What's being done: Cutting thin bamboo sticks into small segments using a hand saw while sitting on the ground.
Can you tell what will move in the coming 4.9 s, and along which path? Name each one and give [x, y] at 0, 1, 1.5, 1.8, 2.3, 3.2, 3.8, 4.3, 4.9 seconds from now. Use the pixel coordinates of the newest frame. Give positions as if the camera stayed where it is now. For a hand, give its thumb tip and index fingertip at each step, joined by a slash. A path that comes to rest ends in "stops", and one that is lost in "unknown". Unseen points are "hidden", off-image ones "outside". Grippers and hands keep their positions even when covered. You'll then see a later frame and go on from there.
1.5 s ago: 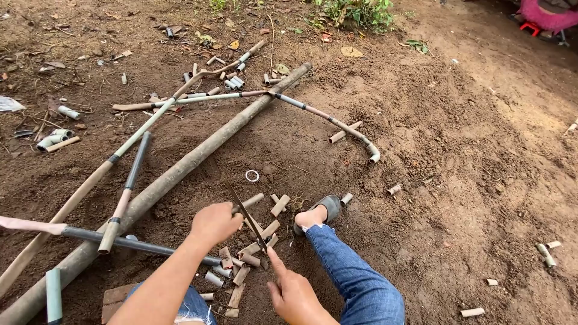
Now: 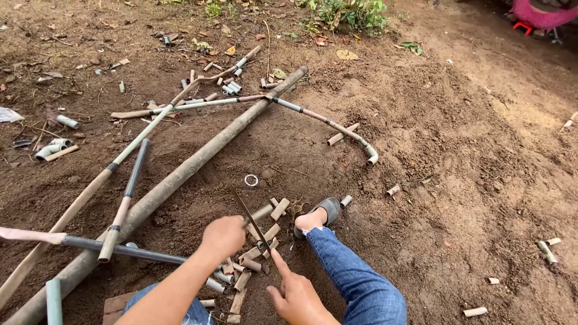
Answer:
short brownish stick piece: [253, 218] [257, 218] [246, 211] [254, 218] [257, 226] [250, 216] [239, 203] [232, 199] [237, 205]
left hand: [242, 226]/[237, 234] [242, 229]/[241, 235] [239, 222]/[234, 229] [236, 215]/[232, 233] [244, 223]/[241, 243] [234, 210]/[232, 237] [224, 198]/[223, 223] [216, 197]/[216, 223] [222, 204]/[221, 226]
right hand: [273, 290]/[276, 249] [278, 277]/[276, 240] [277, 285]/[273, 243] [275, 285]/[275, 246] [277, 283]/[276, 246] [271, 279]/[269, 242] [272, 282]/[270, 244] stops

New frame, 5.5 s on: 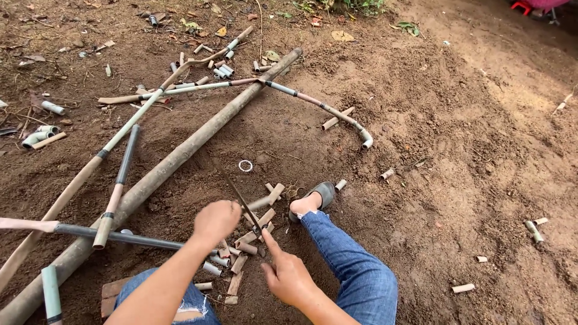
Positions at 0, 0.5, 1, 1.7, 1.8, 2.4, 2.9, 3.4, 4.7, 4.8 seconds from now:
hand saw blade with black handle: [251, 217] [250, 209] [253, 215] [260, 201] [258, 204] [255, 209] [252, 209] [256, 213] stops
short brownish stick piece: [250, 208] [251, 204] [259, 228] [244, 189] [242, 189] [246, 188] [241, 188] [254, 207] [264, 217] [253, 199]
left hand: [233, 202]/[231, 225] [233, 199]/[229, 225] [243, 222]/[236, 244] [229, 191]/[233, 210] [228, 191]/[230, 210] [233, 188]/[238, 208] [226, 185]/[229, 212] [239, 201]/[237, 226] [244, 229]/[245, 228] [242, 215]/[236, 216]
right hand: [267, 266]/[267, 229] [267, 264]/[268, 227] [267, 268]/[265, 231] [272, 268]/[279, 229] [272, 271]/[278, 232] [272, 270]/[277, 232] [274, 269]/[275, 233] [271, 267]/[272, 229] stops

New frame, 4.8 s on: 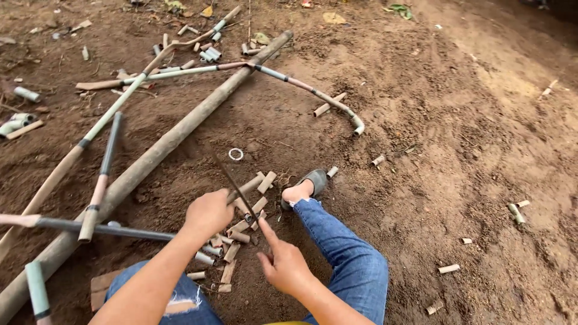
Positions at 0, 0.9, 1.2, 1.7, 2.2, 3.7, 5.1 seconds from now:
short brownish stick piece: [241, 190] [253, 212] [254, 214] [241, 196] [255, 212] [232, 190] [222, 181]
left hand: [230, 206]/[225, 208] [241, 223]/[236, 230] [240, 225]/[237, 231] [227, 207]/[225, 216] [240, 223]/[236, 232] [221, 206]/[219, 212] [216, 195]/[210, 203]

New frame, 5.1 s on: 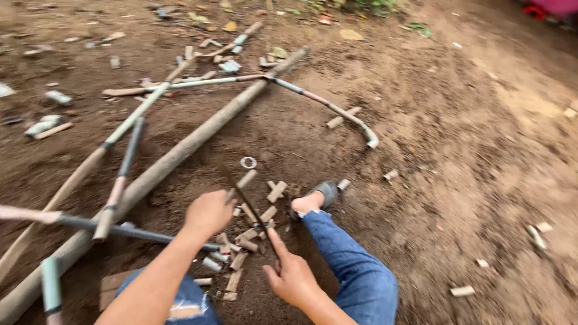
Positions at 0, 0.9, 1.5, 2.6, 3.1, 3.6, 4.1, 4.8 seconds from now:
short brownish stick piece: [237, 189] [235, 190] [234, 198] [253, 211] [259, 206] [254, 212] [229, 190] [231, 196]
left hand: [231, 202]/[224, 209] [225, 197]/[223, 206] [218, 209]/[221, 210] [243, 218]/[239, 227] [247, 221]/[237, 227] [246, 219]/[235, 233] [224, 197]/[212, 214] [226, 203]/[217, 219]

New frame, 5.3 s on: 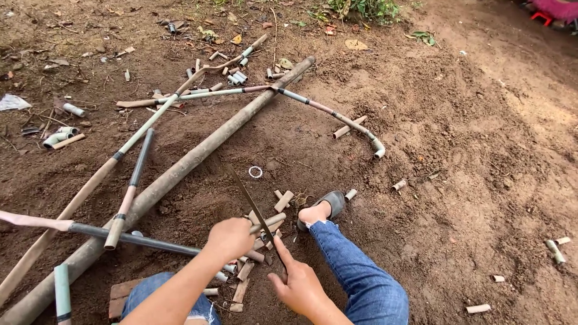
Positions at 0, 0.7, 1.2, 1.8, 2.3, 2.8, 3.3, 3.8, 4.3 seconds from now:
hand saw blade with black handle: [261, 221] [250, 220] [261, 222] [266, 237] [267, 232] [256, 226] [261, 223] [265, 220] [266, 221]
short brownish stick piece: [263, 225] [242, 207] [261, 222] [249, 213] [265, 227] [258, 217] [261, 210] [263, 207] [259, 200]
left hand: [248, 237]/[245, 244] [228, 218]/[226, 229] [252, 232]/[244, 241] [242, 224]/[235, 234] [247, 221]/[241, 239] [239, 211]/[238, 227] [245, 209]/[250, 213] [247, 203]/[249, 227] [245, 199]/[246, 223]
right hand: [274, 278]/[278, 236] [272, 283]/[275, 242] [273, 275]/[277, 237] [290, 262]/[271, 273] [290, 262]/[272, 277] [283, 262]/[271, 279] [287, 262]/[277, 279] [288, 257]/[279, 272] [290, 261]/[281, 277]

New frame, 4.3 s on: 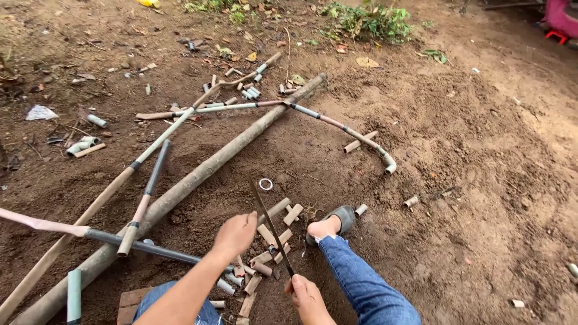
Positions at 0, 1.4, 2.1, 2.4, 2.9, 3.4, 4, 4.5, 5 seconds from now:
hand saw blade with black handle: [275, 235] [270, 245] [277, 240] [277, 240] [280, 240] [283, 235] [295, 223] [292, 230] [305, 226]
short brownish stick piece: [268, 214] [257, 216] [282, 241] [281, 239] [281, 231] [293, 253] [249, 193] [248, 185] [253, 188]
left hand: [255, 213]/[255, 236] [242, 216]/[242, 235] [264, 243]/[259, 248] [264, 235]/[261, 254] [266, 228]/[269, 242] [275, 249]/[273, 264] [237, 194]/[246, 211] [239, 195]/[251, 195] [246, 194]/[249, 211]
right hand: [297, 277]/[288, 294] [296, 284]/[287, 303] [298, 278]/[288, 296] [299, 279]/[289, 296] [301, 280]/[290, 296] [302, 274]/[290, 291] [313, 278]/[302, 290] [315, 295]/[314, 298] [316, 294]/[317, 293]

